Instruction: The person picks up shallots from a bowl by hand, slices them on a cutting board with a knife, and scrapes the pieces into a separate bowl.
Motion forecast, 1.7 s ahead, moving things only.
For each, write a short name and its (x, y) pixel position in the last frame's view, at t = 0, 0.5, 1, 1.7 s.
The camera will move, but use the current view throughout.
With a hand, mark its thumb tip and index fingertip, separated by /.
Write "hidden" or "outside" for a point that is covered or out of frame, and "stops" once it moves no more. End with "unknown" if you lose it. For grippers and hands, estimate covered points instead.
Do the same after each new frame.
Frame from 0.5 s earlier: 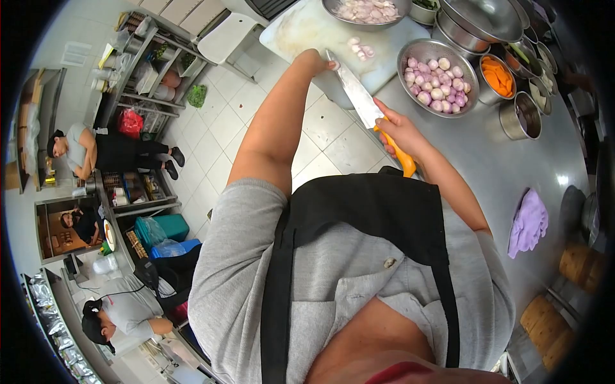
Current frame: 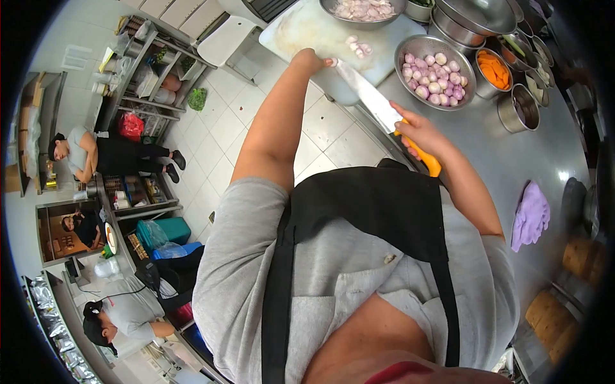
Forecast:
knife with yellow handle: (386, 115) (377, 107) (371, 103) (370, 108)
right hand: (399, 124)/(391, 104) (388, 116)/(383, 99) (380, 111)/(377, 94) (381, 115)/(375, 97)

